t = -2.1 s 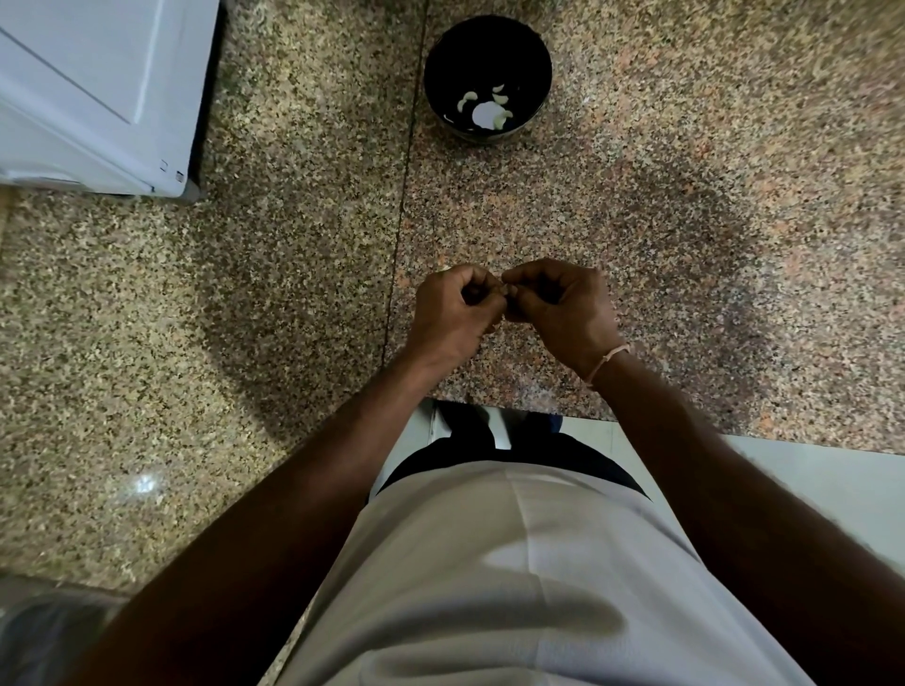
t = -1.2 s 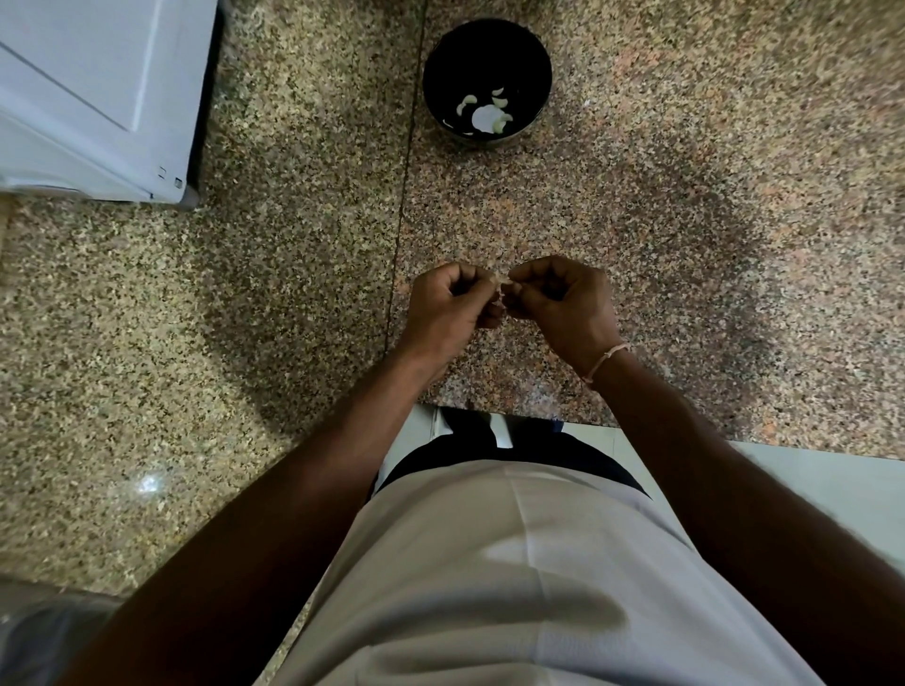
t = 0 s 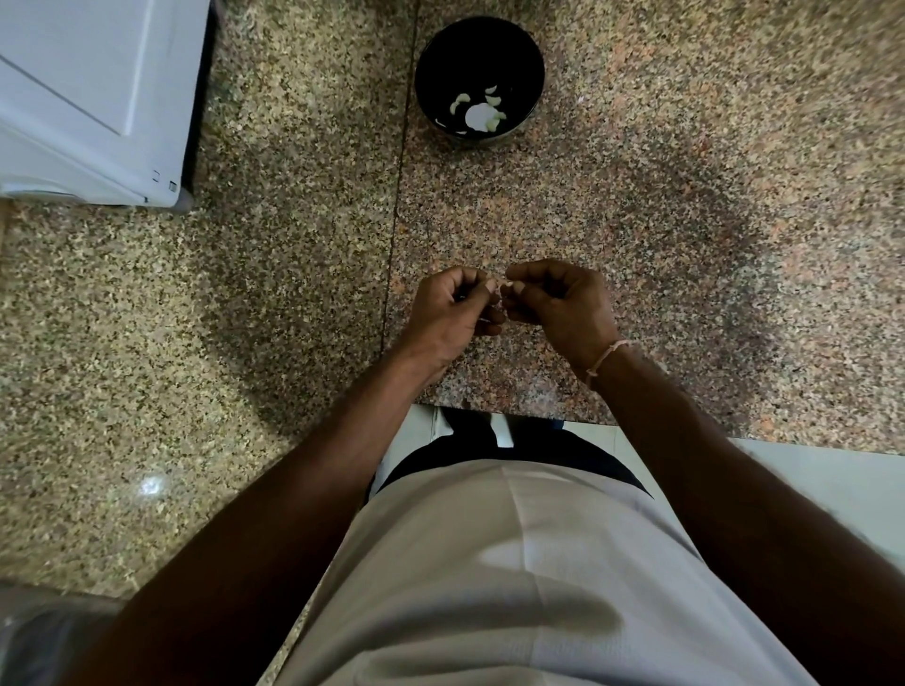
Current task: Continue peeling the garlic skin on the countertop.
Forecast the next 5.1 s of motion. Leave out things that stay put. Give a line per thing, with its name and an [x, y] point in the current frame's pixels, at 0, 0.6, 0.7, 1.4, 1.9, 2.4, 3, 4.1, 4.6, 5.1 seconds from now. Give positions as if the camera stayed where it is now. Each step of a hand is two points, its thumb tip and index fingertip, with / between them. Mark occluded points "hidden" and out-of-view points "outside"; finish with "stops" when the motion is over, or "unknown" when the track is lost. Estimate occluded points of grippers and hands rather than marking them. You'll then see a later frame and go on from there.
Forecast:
small slender garlic clove: [503, 286] [514, 295] [516, 295] [522, 290] [523, 287] [527, 280] [524, 277] [461, 280] [485, 246] [477, 259]
left hand: [489, 287]/[494, 290] [491, 302]/[492, 294] [487, 300]/[494, 292] [485, 293]/[485, 299] [499, 302]/[483, 295] [493, 297]/[492, 281] [518, 292]/[514, 278] [457, 283]/[463, 293] [451, 274]/[456, 284] [466, 305]/[466, 307]
right hand: [521, 290]/[513, 279] [519, 303]/[521, 291] [521, 302]/[523, 292] [527, 296]/[528, 286] [528, 292]/[530, 282] [533, 285]/[534, 275] [534, 284]/[535, 272] [470, 276]/[471, 273] [481, 244]/[488, 250] [527, 268]/[506, 268]

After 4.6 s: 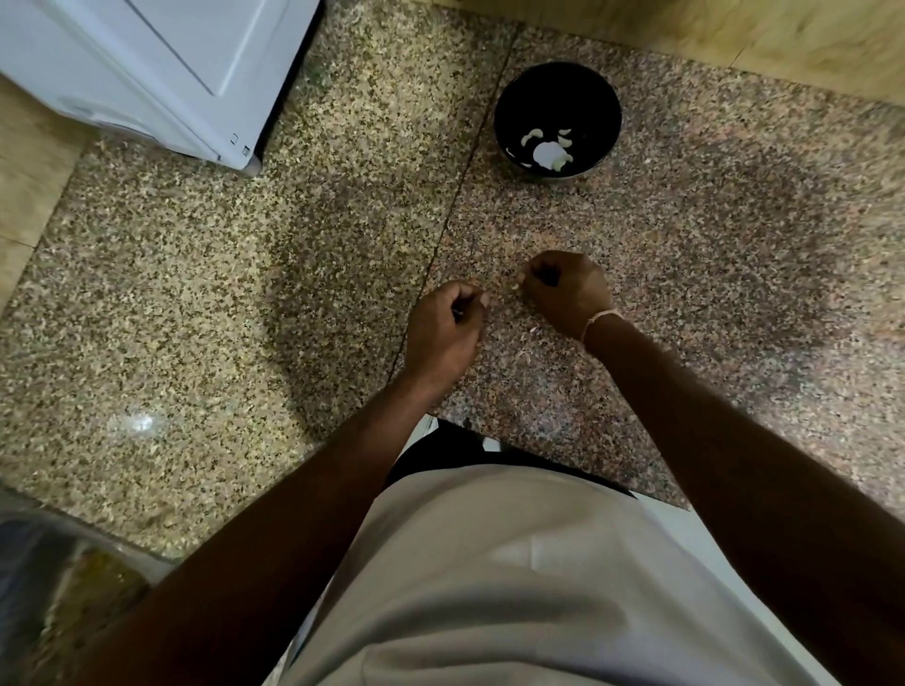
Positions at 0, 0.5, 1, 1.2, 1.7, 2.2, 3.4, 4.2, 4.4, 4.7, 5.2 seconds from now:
papery garlic skin scraps: hidden hidden hidden hidden hidden hidden [590, 341] [605, 353] [609, 356] [604, 354] [526, 381]
left hand: [485, 297]/[488, 307] [492, 329]/[491, 331] [505, 358]/[513, 348] [500, 361]/[509, 352] [485, 352]/[496, 333] [488, 363]/[498, 350] [530, 341]/[535, 341] [557, 332]/[561, 337] [557, 336]/[561, 339] [552, 333]/[554, 336] [489, 386]/[494, 394]
right hand: [521, 275]/[525, 281] [559, 309]/[539, 303] [564, 356]/[539, 343] [570, 351]/[564, 343] [563, 347]/[553, 347] [529, 356]/[517, 343] [585, 352]/[588, 337] [601, 365]/[606, 352] [605, 368]/[610, 354] [602, 365]/[605, 351] [526, 392]/[521, 383]

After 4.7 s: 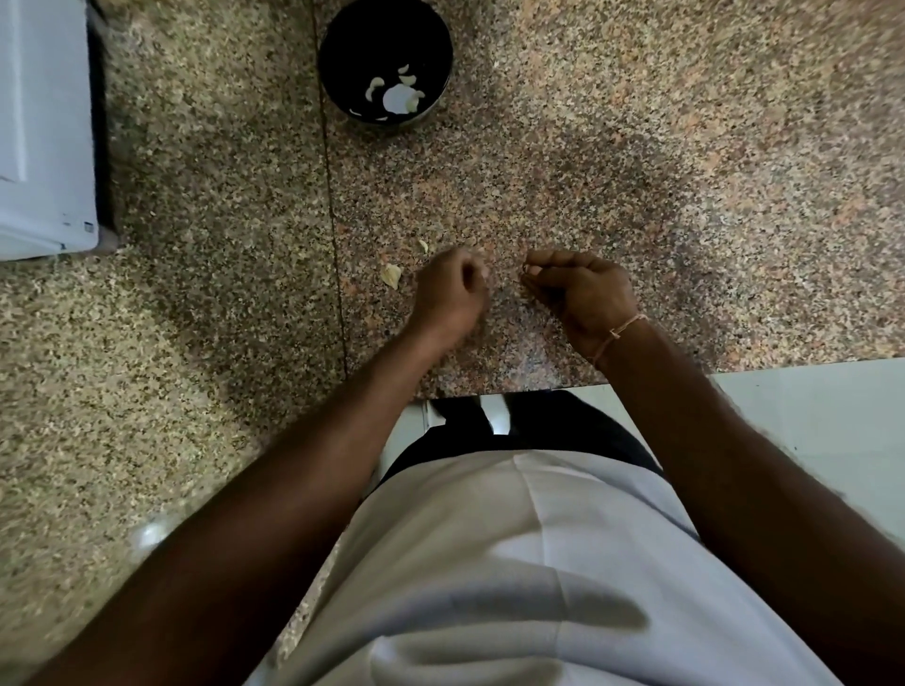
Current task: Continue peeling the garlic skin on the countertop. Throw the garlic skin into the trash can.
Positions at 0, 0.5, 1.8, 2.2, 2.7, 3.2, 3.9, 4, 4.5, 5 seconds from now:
papery garlic skin scraps: [532, 270] [469, 330] outside [473, 685] outside hidden hidden hidden hidden hidden
left hand: [478, 273]/[481, 274] [437, 350]/[446, 356] outside outside outside outside outside outside outside outside
right hand: [536, 282]/[532, 267] [474, 339]/[465, 333] outside [472, 679]/outside [478, 682]/outside [483, 684]/outside outside outside outside outside

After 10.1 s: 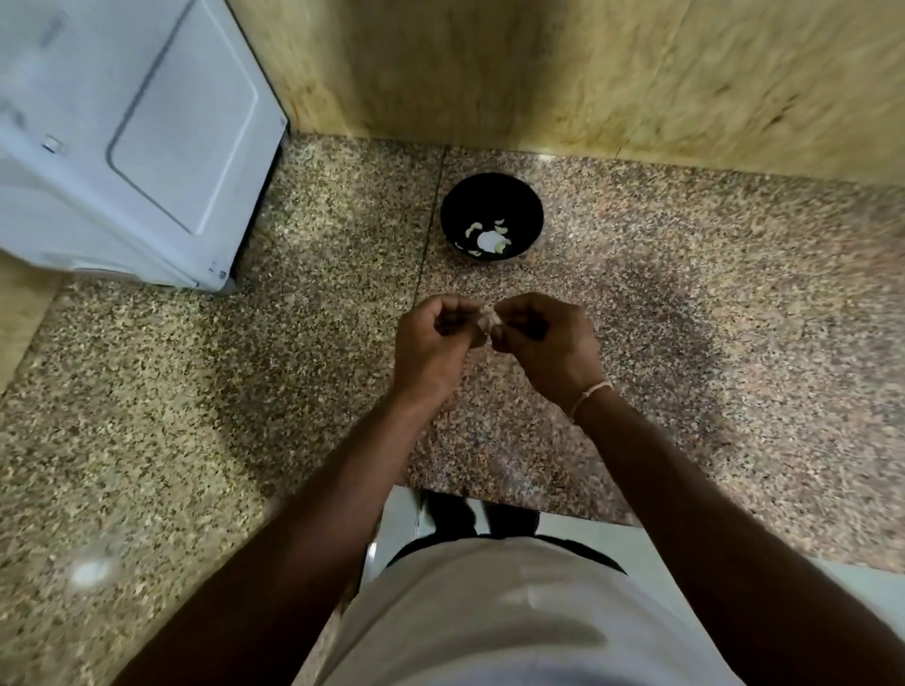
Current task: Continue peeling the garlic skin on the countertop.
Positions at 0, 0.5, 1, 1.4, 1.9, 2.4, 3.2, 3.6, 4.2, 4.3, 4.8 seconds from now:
unpeeled garlic cluster: [489, 320] [603, 144] [669, 28] outside [701, 6] [671, 41] [654, 74] [517, 243] [444, 376] stops
curved pale garlic clove: hidden hidden hidden hidden hidden hidden hidden [493, 242] [417, 384] [432, 387] [485, 387]
left hand: [485, 319]/[479, 303] [596, 148]/[590, 145] [658, 40]/[645, 35] [668, 10]/[661, 13] [687, 21]/[672, 0] [651, 37]/[661, 25] [609, 84]/[622, 69] [475, 249]/[480, 245] [418, 397]/[418, 390] [430, 400]/[432, 392] [488, 397]/[481, 393]
right hand: [501, 325]/[505, 309] [623, 158]/[623, 140] [689, 58]/[702, 34] [705, 29]/outside [709, 30]/outside [690, 61]/[701, 1] [663, 96]/[676, 57] [521, 265]/[520, 246] [457, 364]/[454, 360] [466, 365]/[464, 361] [496, 389]/[489, 384]

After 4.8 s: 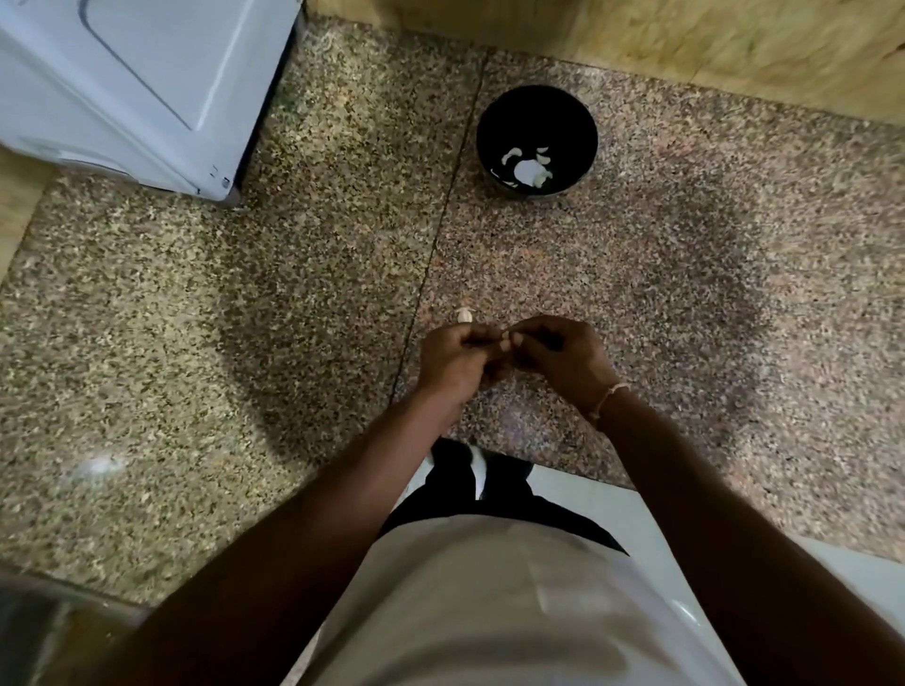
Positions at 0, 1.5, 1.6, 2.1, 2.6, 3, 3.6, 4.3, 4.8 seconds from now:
curved pale garlic clove: [506, 338] [517, 327] [518, 327] [519, 326] [518, 328] [523, 325] [531, 323] [542, 324] [546, 322]
left hand: [508, 349]/[502, 344] [498, 333]/[503, 335] [500, 331]/[503, 333] [502, 325]/[504, 332] [504, 334]/[502, 335] [511, 327]/[517, 333] [519, 327]/[526, 329] [524, 333]/[527, 334] [519, 335]/[520, 340]
right hand: [518, 341]/[512, 335] [533, 326]/[529, 321] [532, 326]/[529, 322] [529, 326]/[528, 322] [531, 331]/[529, 327] [532, 334]/[534, 328] [543, 327]/[536, 314] [551, 325]/[549, 317] [554, 322]/[553, 316]

